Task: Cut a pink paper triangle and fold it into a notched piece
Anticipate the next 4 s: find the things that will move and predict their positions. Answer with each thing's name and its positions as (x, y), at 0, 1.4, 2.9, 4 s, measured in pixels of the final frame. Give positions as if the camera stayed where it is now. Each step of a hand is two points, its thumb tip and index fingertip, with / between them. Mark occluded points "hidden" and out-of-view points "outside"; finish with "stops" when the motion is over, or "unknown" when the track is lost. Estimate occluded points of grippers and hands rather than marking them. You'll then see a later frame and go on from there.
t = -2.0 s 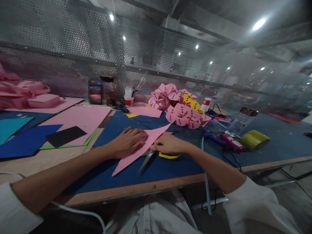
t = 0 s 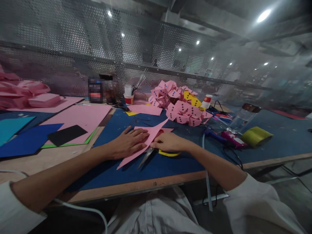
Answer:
left hand: (145, 144)/(150, 135) (145, 149)/(149, 136) (134, 162)/(148, 138) (131, 164)/(147, 141)

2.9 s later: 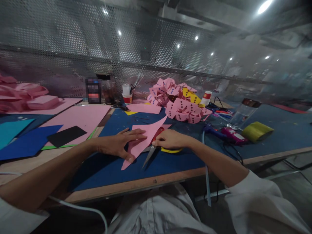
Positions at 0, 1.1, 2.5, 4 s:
left hand: (134, 161)/(147, 137) (131, 162)/(147, 139) (137, 153)/(147, 136) (132, 164)/(146, 139)

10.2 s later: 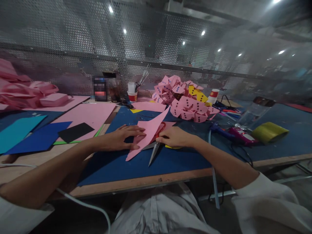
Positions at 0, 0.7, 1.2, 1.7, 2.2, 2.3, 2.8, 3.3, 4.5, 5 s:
pink paper triangle: (147, 133) (150, 136) (153, 133) (153, 131) (154, 129) (153, 127) (133, 102) (119, 101) (133, 147) (136, 149)
scissors with red and yellow handles: (158, 142) (179, 127) (178, 121) (178, 121) (178, 119) (181, 118) (185, 112) (185, 111) (182, 113) (180, 116)
left hand: (139, 147)/(146, 135) (141, 136)/(154, 131) (145, 153)/(161, 140) unknown
right hand: (156, 140)/(165, 144) (178, 126)/(188, 130) (178, 119)/(187, 125) (178, 120)/(188, 125) (179, 117)/(189, 123) (180, 116)/(190, 122) (184, 107)/(187, 117) (185, 106)/(189, 116) (183, 108)/(188, 118) (179, 112)/(186, 120)

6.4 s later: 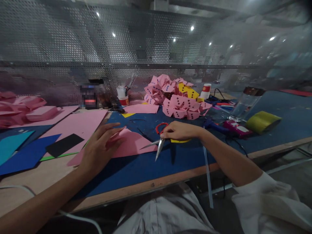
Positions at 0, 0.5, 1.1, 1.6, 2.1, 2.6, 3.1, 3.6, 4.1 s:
pink paper triangle: (122, 145) (122, 145) (123, 145) (124, 144) (125, 144) (134, 138) (131, 141) (128, 142) (127, 143)
scissors with red and yellow handles: (162, 140) (164, 129) (162, 134) (162, 137) (163, 138) (163, 138) (165, 139) (168, 140) (174, 140)
left hand: (122, 137)/(123, 129) (122, 137)/(124, 128) (124, 138)/(122, 125) (125, 143)/(120, 128) (123, 143)/(123, 130) (132, 154)/(143, 140) (136, 153)/(139, 142) (145, 155)/(148, 144) (148, 153)/(154, 148)
right hand: (161, 136)/(171, 139) (162, 127)/(172, 131) (160, 132)/(170, 135) (160, 135)/(169, 139) (161, 136)/(168, 139) (162, 136)/(170, 140) (164, 137)/(173, 139) (166, 138)/(176, 140) (171, 138)/(181, 141)

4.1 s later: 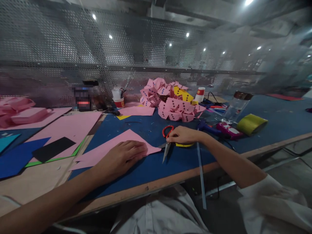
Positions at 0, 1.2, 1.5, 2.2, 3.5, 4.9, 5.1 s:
scissors with red and yellow handles: (169, 142) (171, 143) (173, 144) (172, 145) (172, 144) (173, 146) (173, 147)
left hand: (142, 155)/(149, 150) (148, 156)/(155, 149) (148, 156)/(155, 148) (148, 155)/(154, 147) (151, 151)/(154, 147) (149, 166)/(159, 151) (149, 166)/(159, 151)
right hand: (166, 141)/(176, 144) (169, 140)/(176, 145) (170, 141)/(178, 145) (171, 142)/(178, 146) (171, 142)/(178, 146) (171, 145)/(179, 149) (171, 145)/(178, 150)

